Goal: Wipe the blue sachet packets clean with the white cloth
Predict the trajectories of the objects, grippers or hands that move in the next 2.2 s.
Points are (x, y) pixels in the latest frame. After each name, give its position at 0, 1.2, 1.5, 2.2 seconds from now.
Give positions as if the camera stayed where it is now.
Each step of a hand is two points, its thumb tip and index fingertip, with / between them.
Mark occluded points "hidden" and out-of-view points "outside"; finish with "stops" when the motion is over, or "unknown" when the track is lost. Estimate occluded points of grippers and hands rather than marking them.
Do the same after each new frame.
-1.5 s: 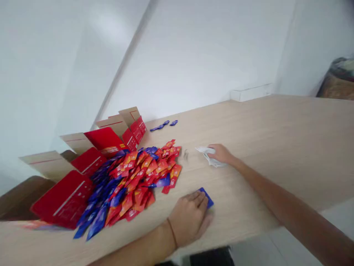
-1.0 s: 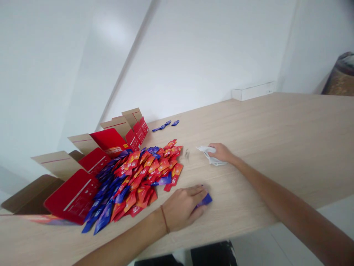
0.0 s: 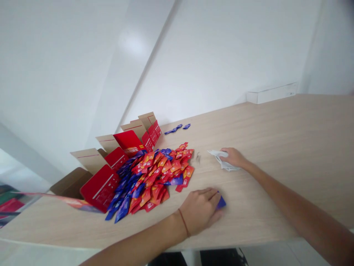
blue sachet packet: (220, 202) (195, 217) hidden hidden
left hand: (225, 217)/(223, 197) outside/(211, 254) (174, 228)/(172, 229) (124, 158)/(124, 156)

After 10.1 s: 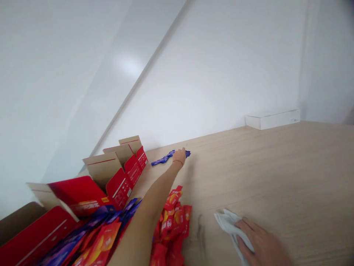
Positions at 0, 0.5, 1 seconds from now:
white cloth: (235, 231) (248, 243) (254, 242)
blue sachet packet: (191, 163) (215, 177) outside
right hand: (238, 235)/(233, 231) (250, 235)/(249, 233) (253, 238)/(254, 234)

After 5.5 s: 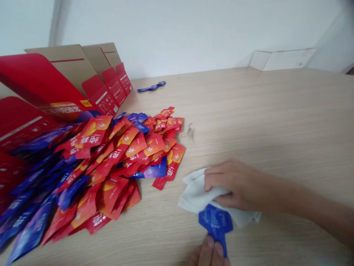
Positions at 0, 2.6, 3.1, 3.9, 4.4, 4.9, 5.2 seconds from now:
white cloth: (207, 196) (221, 146) (219, 147) (219, 147) (220, 148) (220, 145) (219, 144)
blue sachet packet: hidden hidden (214, 206) (209, 198) (199, 185) (202, 177) (204, 189)
right hand: (215, 198)/(213, 198) (220, 143)/(216, 134) (217, 144)/(213, 140) (216, 143)/(213, 139) (217, 143)/(214, 139) (219, 139)/(219, 137) (219, 139)/(218, 137)

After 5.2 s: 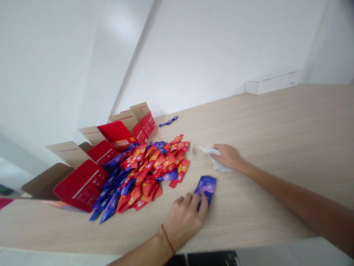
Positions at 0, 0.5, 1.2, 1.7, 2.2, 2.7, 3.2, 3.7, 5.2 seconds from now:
white cloth: (215, 157) (212, 157) (206, 183) (196, 207) (209, 175) (222, 153) stops
blue sachet packet: (205, 190) (208, 194) (207, 200) (210, 184) (207, 195) (202, 200) (208, 193) stops
left hand: (201, 210)/(205, 197) (200, 232)/(205, 218) (198, 229)/(204, 218) (197, 228)/(203, 219) (197, 229)/(204, 217) (195, 212)/(197, 208) (220, 211)/(217, 195) (215, 209)/(217, 198) (205, 212)/(202, 186)
right hand: (213, 153)/(214, 152) (207, 153)/(208, 152) (202, 181)/(202, 180) (198, 210)/(196, 206) (205, 173)/(206, 172) (219, 150)/(221, 150) stops

